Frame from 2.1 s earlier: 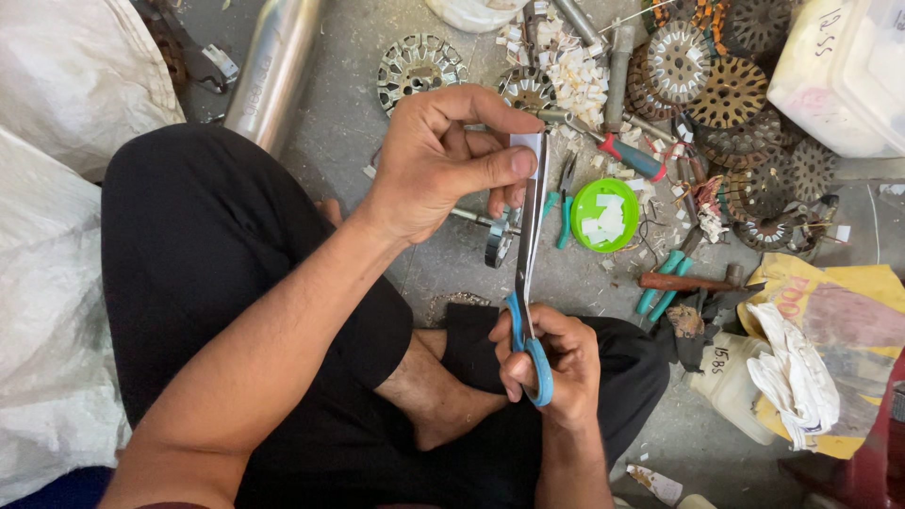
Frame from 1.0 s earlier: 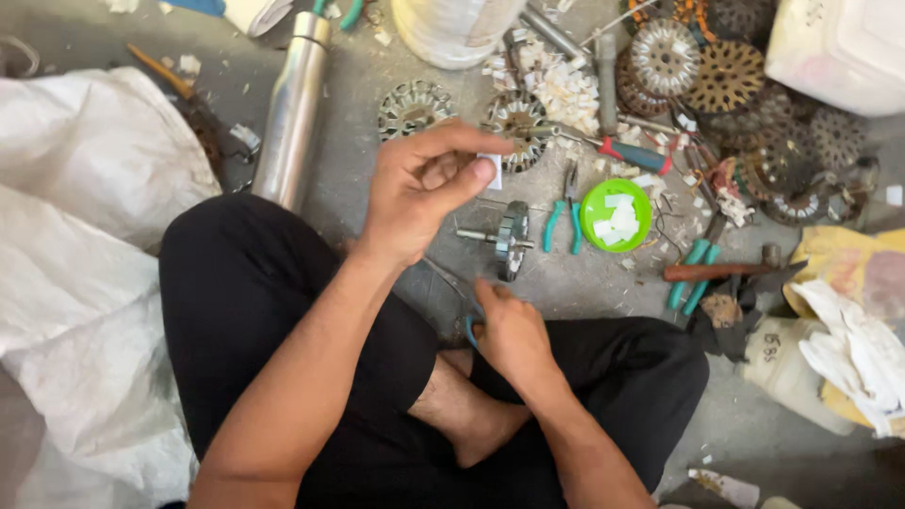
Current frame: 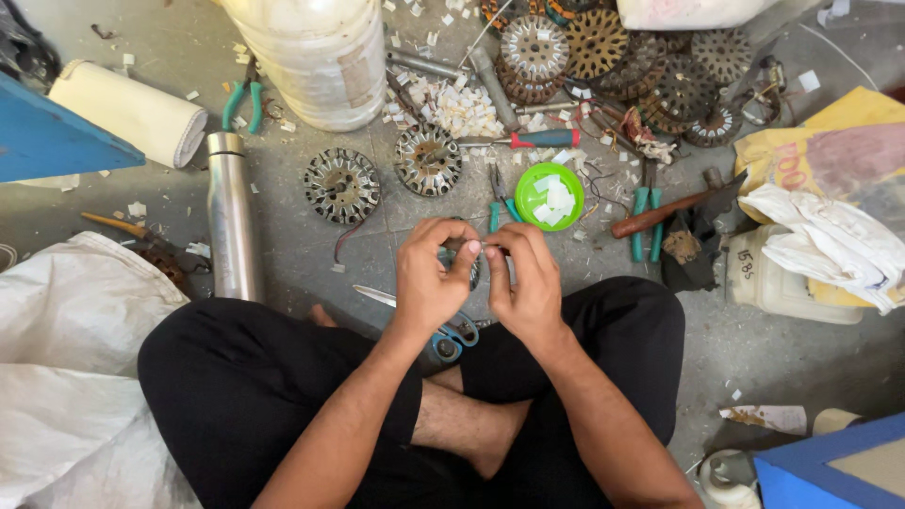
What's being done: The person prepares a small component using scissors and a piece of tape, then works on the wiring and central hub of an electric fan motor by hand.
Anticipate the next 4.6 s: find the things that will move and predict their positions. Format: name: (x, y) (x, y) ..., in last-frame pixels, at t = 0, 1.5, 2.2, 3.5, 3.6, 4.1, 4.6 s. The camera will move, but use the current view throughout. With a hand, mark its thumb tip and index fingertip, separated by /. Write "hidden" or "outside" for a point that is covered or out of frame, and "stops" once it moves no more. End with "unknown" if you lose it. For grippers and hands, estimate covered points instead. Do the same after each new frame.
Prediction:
left hand: (473, 244)/(471, 235) (474, 259)/(472, 253) (456, 224)/(443, 229) (461, 244)/(446, 242) (464, 246)/(446, 242) (465, 252)/(443, 234) (475, 238)/(468, 217)
right hand: (489, 252)/(493, 238) (489, 259)/(494, 255) (472, 252)/(472, 238) (466, 258)/(466, 251) (474, 254)/(474, 246) (544, 213)/(559, 203) (559, 201)/(567, 185)

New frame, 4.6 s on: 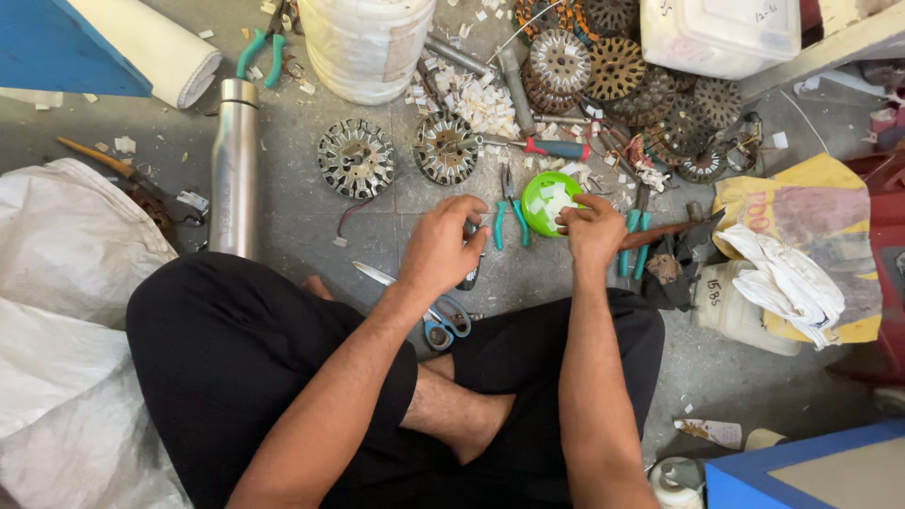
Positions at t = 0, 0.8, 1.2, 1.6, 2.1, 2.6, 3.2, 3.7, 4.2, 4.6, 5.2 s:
blue-handled scissors: (424, 308) (424, 308) (424, 308) (424, 308) (424, 308) (417, 306) (460, 296) stops
small white paper piece: (564, 215) (503, 232) (501, 220) (504, 231) (485, 217) (434, 194) (418, 202) (412, 195) (414, 198) stops
left hand: (489, 230)/(484, 209) (495, 226)/(495, 207) (498, 225)/(502, 219) (502, 234)/(502, 222) (480, 215)/(469, 216) (430, 193)/(430, 176) (417, 209)/(413, 189) (412, 199)/(405, 186) stops
right hand: (563, 207)/(572, 193) (508, 242)/(508, 224) (505, 239)/(510, 222) (510, 239)/(516, 229) (485, 264)/(489, 257) (435, 330)/(438, 310) (476, 365)/(452, 340) (466, 355)/(452, 338) (472, 356)/(460, 342) (472, 358)/(464, 344) (473, 359)/(466, 345)

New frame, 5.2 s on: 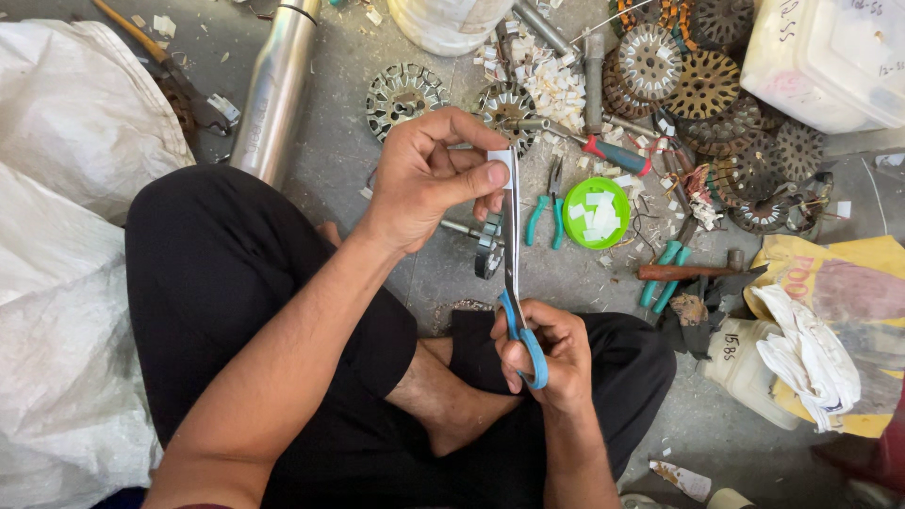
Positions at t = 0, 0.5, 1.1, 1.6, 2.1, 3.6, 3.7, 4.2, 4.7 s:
blue-handled scissors: (511, 279) (547, 266) (517, 277) (515, 274) (515, 276) (501, 280) (480, 281) (521, 268) (501, 302)
left hand: (498, 170)/(496, 152) (511, 176)/(512, 157) (501, 170)/(499, 153) (503, 168)/(498, 155) (503, 170)/(501, 155) (496, 165)/(506, 138) (496, 164)/(504, 137) (483, 165)/(490, 153) (485, 190)/(489, 162)
right hand: (511, 350)/(499, 332) (534, 334)/(512, 310) (520, 352)/(497, 323) (513, 347)/(496, 323) (518, 347)/(498, 326) (477, 332)/(486, 321) (468, 328)/(481, 320) (507, 341)/(497, 323) (533, 397)/(484, 361)

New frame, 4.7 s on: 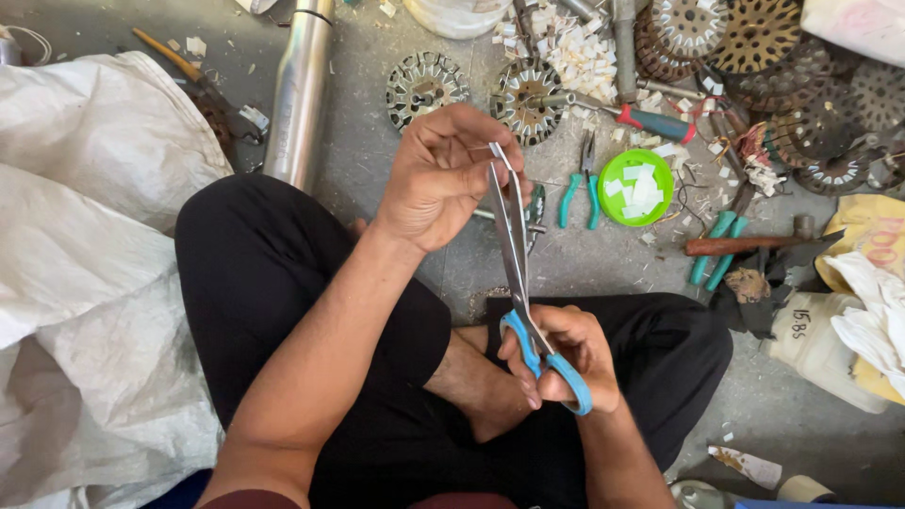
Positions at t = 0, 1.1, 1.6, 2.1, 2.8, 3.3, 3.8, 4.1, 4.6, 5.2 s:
right hand: (553, 389)/(507, 349) (573, 371)/(517, 336) (564, 373)/(515, 334) (564, 372)/(517, 335) (560, 370)/(519, 339) (568, 379)/(517, 346) (572, 369)/(519, 343) (577, 371)/(521, 346) (575, 368)/(520, 345) (571, 364)/(523, 341)

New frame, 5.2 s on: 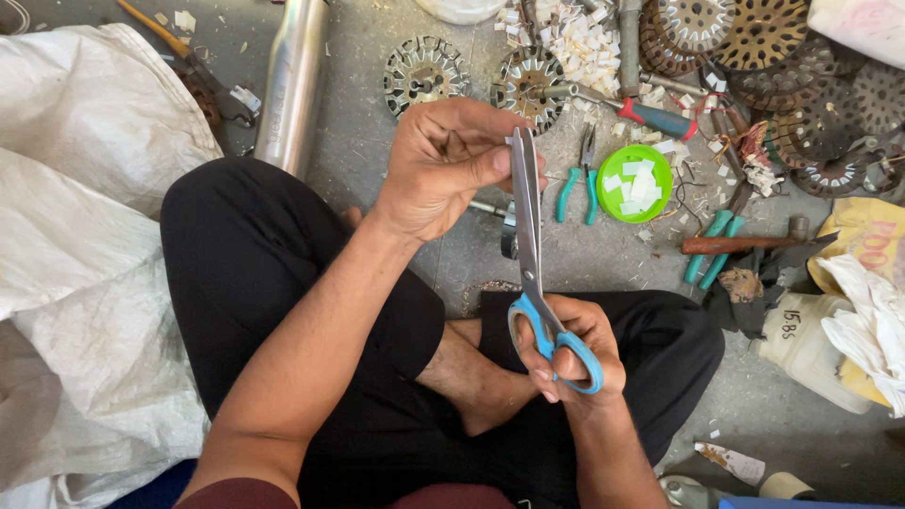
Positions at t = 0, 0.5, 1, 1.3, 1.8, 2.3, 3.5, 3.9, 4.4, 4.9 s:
blue-handled scissors: (530, 270) (533, 271) (532, 269) (531, 269) (530, 270) (535, 273) (503, 282) stops
small white paper piece: (512, 146) (513, 146) (511, 145) (511, 145) (509, 145) (511, 153) (604, 236) (592, 224) (593, 229) (587, 222)
left hand: (503, 162)/(516, 135) (505, 161)/(516, 127) (505, 160)/(515, 133) (504, 159)/(514, 133) (501, 158)/(510, 133) (500, 155)/(509, 130) (593, 217)/(603, 198) (594, 226)/(595, 214) (585, 224)/(592, 220) (579, 217)/(583, 208)
right hand: (572, 359)/(522, 334) (580, 361)/(524, 337) (572, 357)/(523, 331) (573, 359)/(524, 332) (571, 358)/(527, 333) (559, 370)/(529, 342) (603, 241)/(618, 230) (600, 231)/(608, 222) (592, 235)/(602, 225) (580, 233)/(599, 222)

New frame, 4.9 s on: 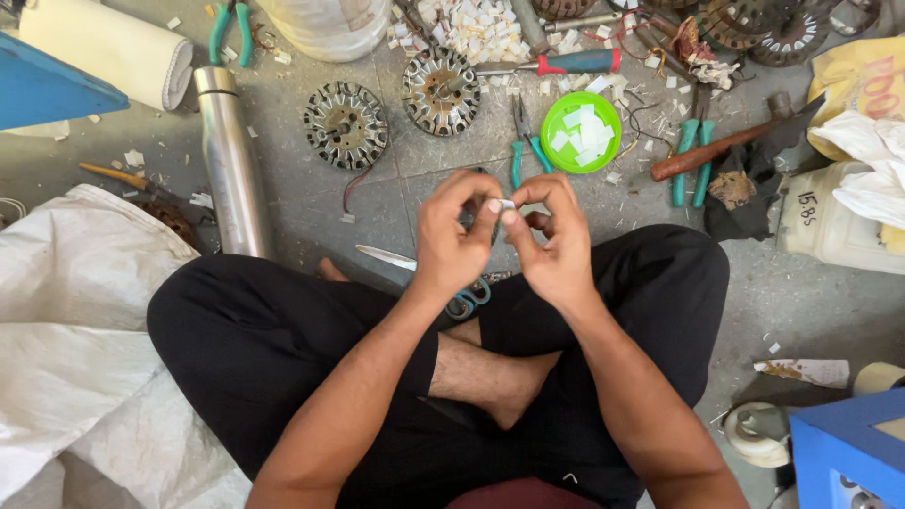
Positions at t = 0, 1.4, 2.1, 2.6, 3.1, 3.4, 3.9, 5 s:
small white paper piece: (506, 205) (512, 211) (512, 217) (513, 220) (513, 207) (508, 206) (516, 204) (513, 227)
left hand: (496, 203)/(495, 195) (502, 208)/(506, 208) (502, 219)/(503, 209) (505, 218)/(509, 212) (509, 211)/(502, 207) (501, 206)/(499, 202) (514, 218)/(512, 195) (504, 230)/(500, 229)
right hand: (507, 217)/(517, 200) (521, 214)/(527, 202) (517, 220)/(525, 214) (520, 220)/(526, 213) (527, 212)/(531, 203) (515, 230)/(527, 206) (530, 212)/(535, 207) (519, 228)/(520, 215)

